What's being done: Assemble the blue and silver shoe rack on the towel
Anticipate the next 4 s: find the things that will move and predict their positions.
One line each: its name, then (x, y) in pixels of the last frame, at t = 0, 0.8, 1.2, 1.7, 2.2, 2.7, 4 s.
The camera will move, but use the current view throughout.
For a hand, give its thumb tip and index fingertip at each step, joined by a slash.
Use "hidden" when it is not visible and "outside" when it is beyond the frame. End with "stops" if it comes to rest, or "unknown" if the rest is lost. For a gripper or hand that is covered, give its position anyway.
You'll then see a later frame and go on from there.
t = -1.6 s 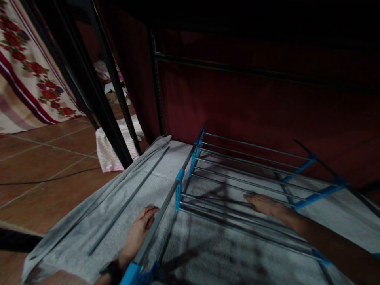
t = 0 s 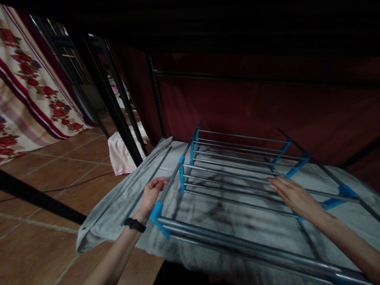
blue and silver shoe rack: (245, 192) (245, 192) (245, 192) (245, 192) (245, 192) (245, 192) (235, 186)
left hand: (167, 181)/(166, 180) (172, 173)/(171, 171) (171, 168)/(172, 167) (175, 168)/(175, 166) (190, 170)/(193, 163) (193, 166)/(191, 168) (189, 166)/(189, 165)
right hand: (272, 189)/(265, 182) (270, 190)/(262, 182) (270, 189)/(263, 181) (271, 190)/(262, 181) (269, 186)/(260, 179) (286, 181)/(277, 169) (347, 203)/(349, 190)

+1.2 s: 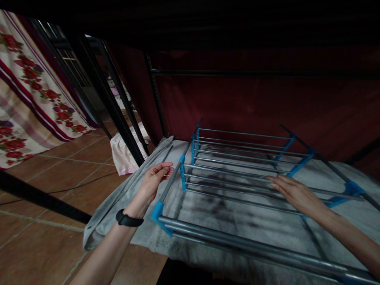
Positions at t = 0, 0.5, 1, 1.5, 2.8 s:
blue and silver shoe rack: (246, 191) (246, 191) (246, 191) (246, 191) (237, 183)
left hand: (172, 168)/(172, 166) (175, 167)/(176, 165) (190, 169)/(193, 161) (194, 165)/(192, 167) (190, 165)/(190, 164)
right hand: (273, 187)/(265, 179) (273, 187)/(264, 179) (272, 184)/(262, 176) (289, 178)/(280, 166) (354, 200)/(355, 186)

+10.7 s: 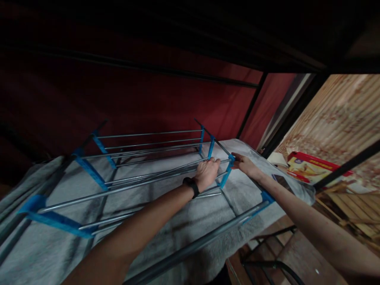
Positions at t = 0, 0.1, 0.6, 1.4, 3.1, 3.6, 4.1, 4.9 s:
blue and silver shoe rack: (169, 188) (169, 189) (170, 189) (170, 188) (167, 198) (167, 198) (167, 198) (173, 194)
silver metal rod: (163, 176) (165, 179) (160, 178) (168, 189) (168, 180) (169, 182) (169, 181) (170, 179)
right hand: (233, 165)/(228, 155) (233, 165)/(227, 161) (232, 165)/(227, 161) (229, 162)/(226, 157) (198, 170)/(190, 166) (165, 185)/(165, 190) unknown

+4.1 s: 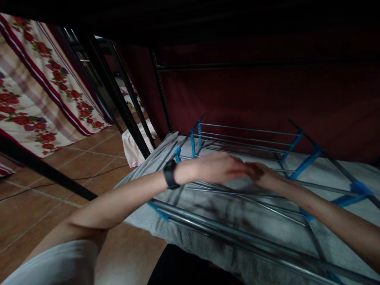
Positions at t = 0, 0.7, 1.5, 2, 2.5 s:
left hand: (242, 178)/(249, 180) (183, 146)/(185, 152) (186, 146)/(186, 150) unknown

